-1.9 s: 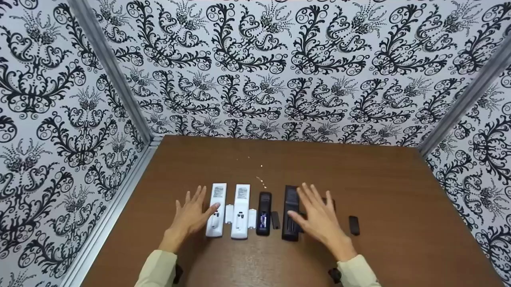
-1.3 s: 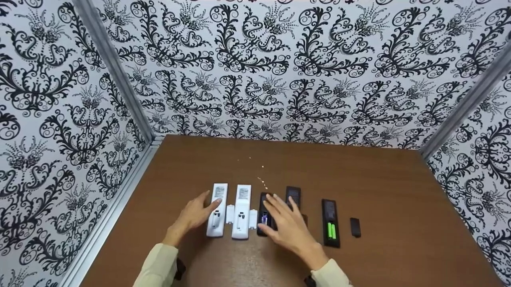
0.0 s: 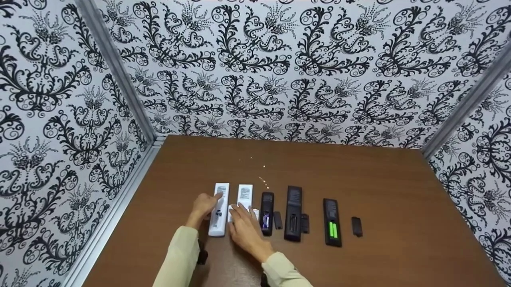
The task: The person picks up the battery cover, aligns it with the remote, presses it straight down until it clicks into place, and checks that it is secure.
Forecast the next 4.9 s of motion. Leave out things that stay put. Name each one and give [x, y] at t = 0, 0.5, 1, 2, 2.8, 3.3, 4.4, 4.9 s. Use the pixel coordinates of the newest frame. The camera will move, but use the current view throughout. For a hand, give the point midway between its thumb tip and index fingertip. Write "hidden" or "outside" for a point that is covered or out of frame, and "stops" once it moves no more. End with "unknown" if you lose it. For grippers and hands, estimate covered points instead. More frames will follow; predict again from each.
white battery cover: [230, 213] [231, 209] [231, 210] [227, 212] [219, 214] [218, 218] stops
right hand: [232, 219] [233, 221] [234, 222] [228, 222] [220, 207] [221, 210] [220, 212] [223, 208]

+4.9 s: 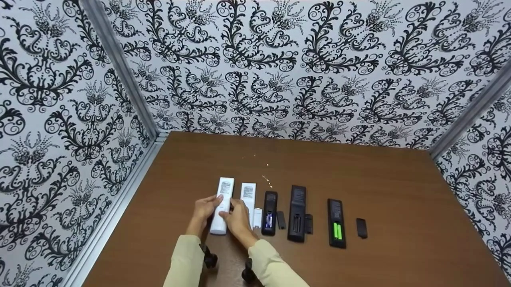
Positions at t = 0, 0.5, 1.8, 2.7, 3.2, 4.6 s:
left hand: [222, 198] [222, 198] [221, 199] [241, 199] [250, 202] [253, 207]
right hand: [225, 207] [226, 208] [228, 210] [250, 216] [256, 223] [258, 226]

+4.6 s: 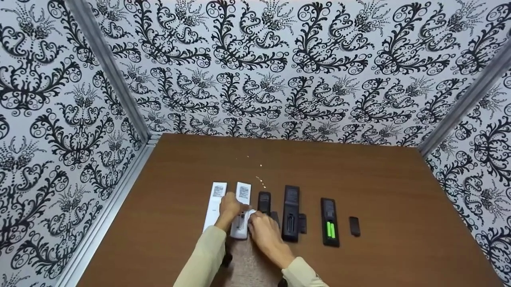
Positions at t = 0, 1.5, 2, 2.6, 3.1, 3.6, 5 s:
white battery cover: [250, 214] [247, 207] [240, 220] [239, 223] stops
left hand: [247, 208] [239, 201] stops
right hand: [252, 226] [249, 207] [242, 212] [239, 215] [240, 215] [244, 211] [246, 211]

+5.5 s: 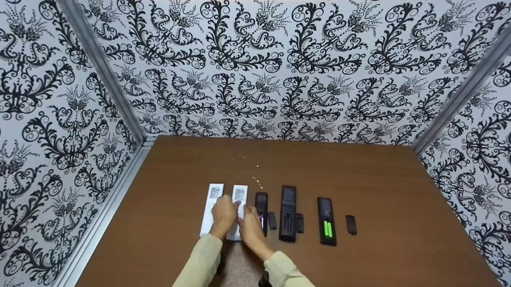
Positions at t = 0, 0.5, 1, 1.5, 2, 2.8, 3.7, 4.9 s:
left hand: [238, 206] [237, 206] [242, 202] [259, 204] [264, 208] [264, 209] [265, 208] [262, 205]
right hand: [244, 213] [243, 215] [257, 222] [272, 226] [275, 227] [274, 228] [270, 230] [272, 220]

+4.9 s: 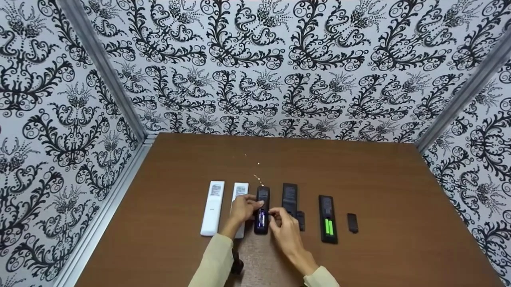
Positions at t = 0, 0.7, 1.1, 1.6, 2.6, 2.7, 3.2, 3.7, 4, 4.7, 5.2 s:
narrow black battery cover: [271, 216] [263, 217] [262, 219] [261, 220] [260, 221] [260, 221] [260, 222] [260, 222] [260, 222] [259, 222] hidden
right hand: [273, 218] [266, 212] [264, 213] [263, 212] [267, 209] stops

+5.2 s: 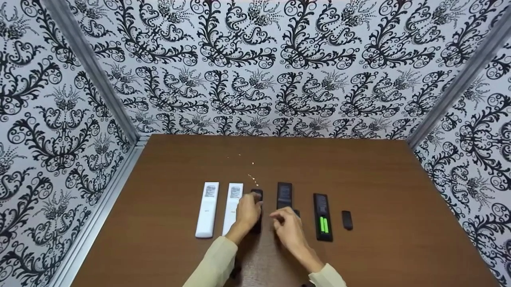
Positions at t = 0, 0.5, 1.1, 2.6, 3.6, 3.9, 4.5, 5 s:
long black remote control: [284, 198] [284, 198] [286, 211] [285, 211] [283, 210] stops
wide black battery cover: [297, 213] [297, 215] [297, 217] [296, 221] [297, 221] [297, 218] [293, 217] [286, 219]
left hand: [263, 202] [278, 200] [284, 201] [285, 207] [281, 205] stops
right hand: [274, 221] [292, 223] [298, 227] [299, 233] [298, 221] [302, 214] [296, 214] [290, 213]

